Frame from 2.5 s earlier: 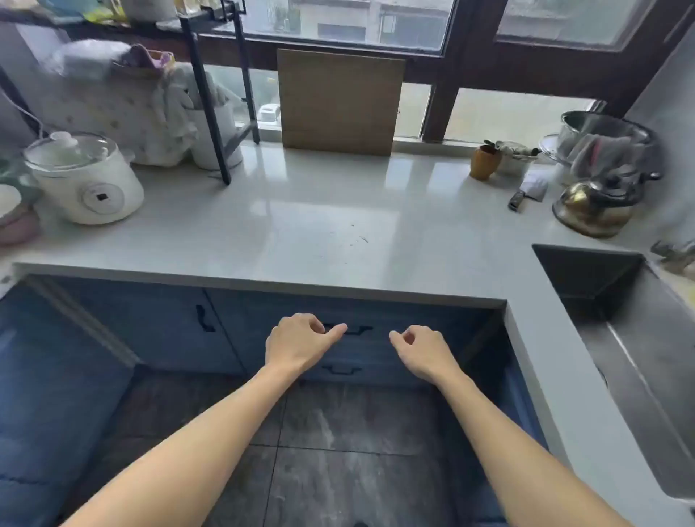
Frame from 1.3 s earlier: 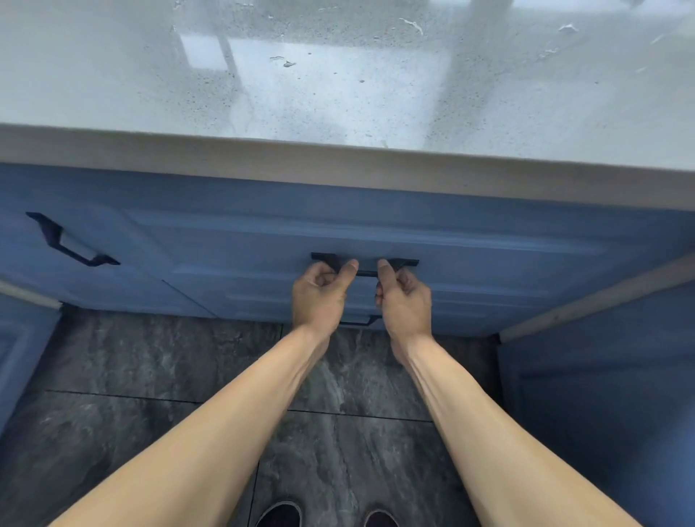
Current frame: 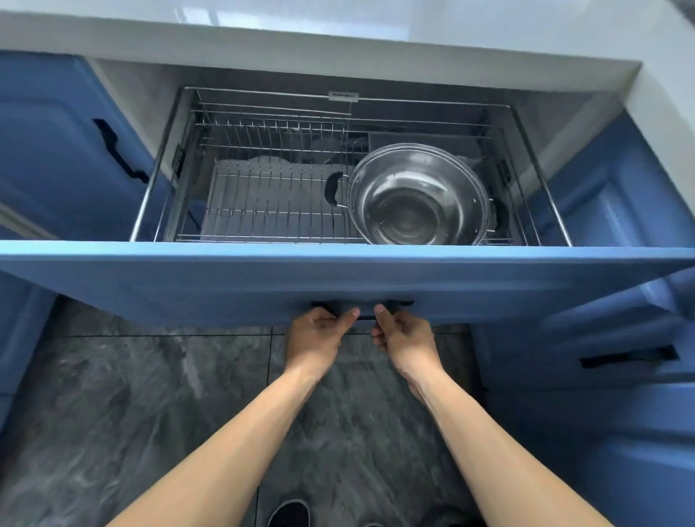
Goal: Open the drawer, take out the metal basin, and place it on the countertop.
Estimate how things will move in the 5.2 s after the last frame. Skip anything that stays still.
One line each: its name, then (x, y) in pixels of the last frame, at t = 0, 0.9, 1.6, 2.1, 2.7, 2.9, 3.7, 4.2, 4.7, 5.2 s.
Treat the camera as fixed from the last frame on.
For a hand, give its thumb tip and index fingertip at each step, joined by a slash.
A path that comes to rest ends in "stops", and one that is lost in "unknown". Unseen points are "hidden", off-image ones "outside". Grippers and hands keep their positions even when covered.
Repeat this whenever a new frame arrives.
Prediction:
blue drawer with wire rack: (362, 302) (341, 297) stops
metal basin with black handles: (417, 204) (417, 204) (417, 204) (416, 227) (451, 186) (507, 122) outside outside outside outside
left hand: (355, 309)/(341, 329) (360, 249)/(290, 243) (380, 185)/(352, 164) (359, 192)/(350, 187) (363, 147)/(350, 170) (382, 67)/(366, 103) outside outside outside outside
right hand: (380, 305)/(377, 327) (563, 261)/(568, 256) (474, 201)/(493, 201) (482, 233)/(486, 222) (533, 171)/(533, 188) (611, 103)/(613, 129) outside outside outside outside

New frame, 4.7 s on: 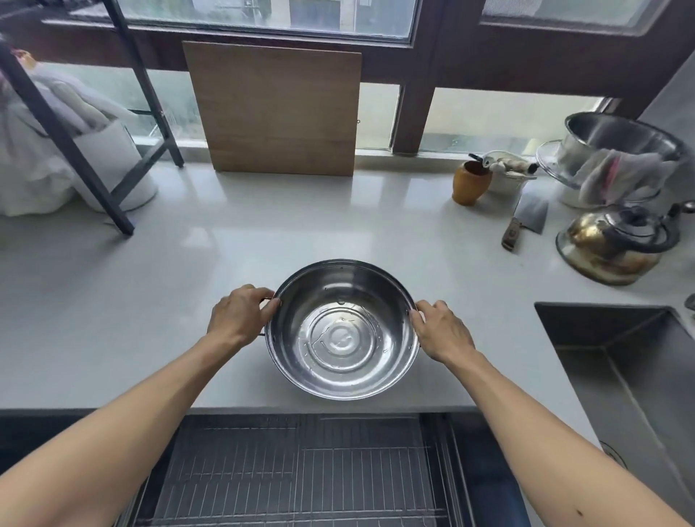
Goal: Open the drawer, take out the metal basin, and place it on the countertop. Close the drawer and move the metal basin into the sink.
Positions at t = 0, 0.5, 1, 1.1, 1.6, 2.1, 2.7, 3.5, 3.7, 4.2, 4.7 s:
blue drawer with wire rack: (304, 494) (304, 494) (304, 494) (304, 494) (304, 494) (304, 494) (313, 503) (313, 431) (313, 418) (307, 410) (299, 428)
left hand: (279, 296)/(276, 299) (277, 303)/(262, 281) (204, 413)/(175, 357) (175, 487)/(152, 405) outside outside outside (292, 471)/(281, 491) (293, 446)/(284, 465) (295, 418)/(285, 432) (286, 431)/(268, 422)
right hand: (415, 307)/(417, 312) (414, 313)/(431, 293) (452, 415)/(479, 382) (451, 481)/(486, 431) outside outside outside (306, 473)/(310, 483) (307, 448)/(311, 459) (308, 419)/(312, 432) (311, 427)/(320, 431)

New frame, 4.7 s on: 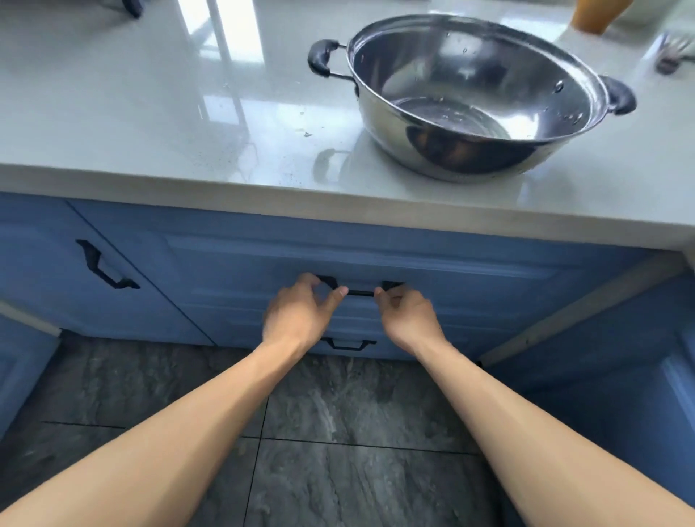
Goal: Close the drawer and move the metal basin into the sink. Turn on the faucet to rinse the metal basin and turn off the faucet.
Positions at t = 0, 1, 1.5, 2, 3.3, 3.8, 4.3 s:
metal basin with black handles: (472, 96) (472, 96) (472, 96) (453, 118) outside outside outside
left hand: (346, 281)/(316, 281) outside outside (364, 77)/(336, 68) outside outside outside
right hand: (378, 283)/(385, 297) outside (611, 13)/(612, 37) (549, 109)/(554, 100) outside outside outside

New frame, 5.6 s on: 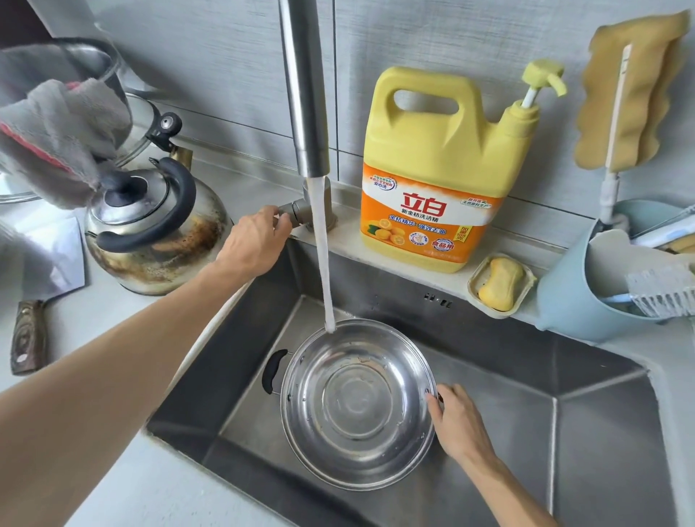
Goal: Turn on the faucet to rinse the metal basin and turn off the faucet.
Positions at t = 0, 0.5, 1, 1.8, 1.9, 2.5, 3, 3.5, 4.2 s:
metal basin with black handles: (358, 403) (357, 403) (367, 401) (360, 406) (367, 408) (372, 371) (369, 366) (357, 367) (374, 393)
left hand: (282, 215)/(276, 226) (301, 364)/(290, 347) (293, 378)/(296, 365) (291, 361)/(293, 357) (292, 373)/(294, 367) (288, 360)/(283, 349) (300, 389)/(289, 373) (289, 391)/(280, 373) (296, 374)/(292, 355)
right hand: (431, 395)/(431, 401) (432, 394)/(433, 402) (443, 371)/(450, 385) (445, 383)/(453, 407) (449, 375)/(455, 395) (460, 387)/(465, 395) (459, 382)/(465, 375) (442, 364)/(446, 356) (455, 414)/(465, 425)

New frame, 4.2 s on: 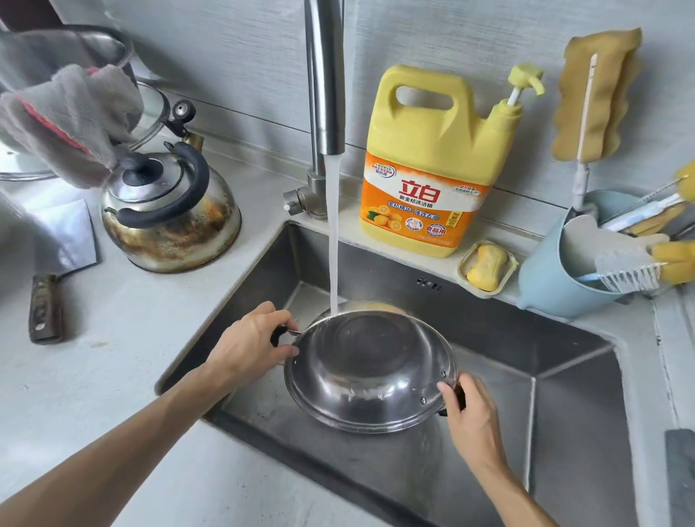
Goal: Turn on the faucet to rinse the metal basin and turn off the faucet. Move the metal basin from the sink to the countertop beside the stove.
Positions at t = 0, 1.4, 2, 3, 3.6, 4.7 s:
metal basin with black handles: (369, 367) (355, 391) (353, 390) (371, 379) (392, 325) (410, 347)
left hand: (297, 349)/(294, 331) (300, 220)/(282, 217) (314, 243)/(296, 226) (302, 354)/(306, 345) (304, 318)/(302, 294) (306, 285)/(305, 275)
right hand: (443, 388)/(452, 397) (421, 384)/(424, 391) (419, 384)/(421, 389) (446, 355)/(450, 356) (481, 357)/(491, 348) (534, 321)/(530, 324)

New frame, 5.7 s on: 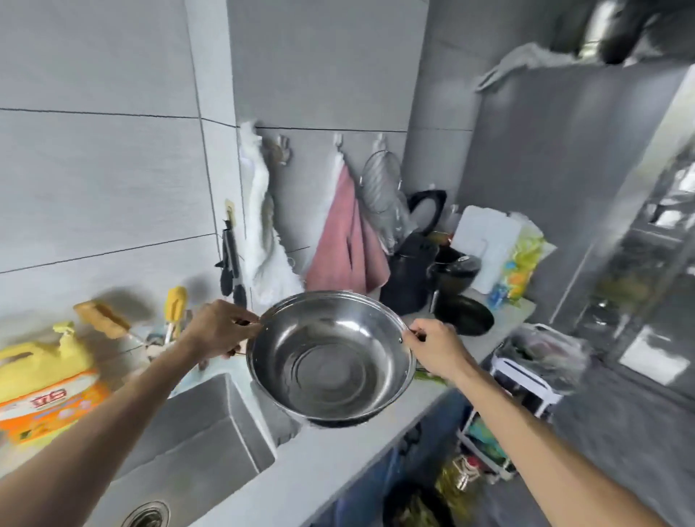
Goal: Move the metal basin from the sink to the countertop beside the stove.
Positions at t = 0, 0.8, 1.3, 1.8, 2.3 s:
metal basin with black handles: (330, 358) outside hidden hidden hidden
left hand: (262, 328)/(261, 330) outside outside unknown
right hand: (404, 332)/(408, 345) outside unknown

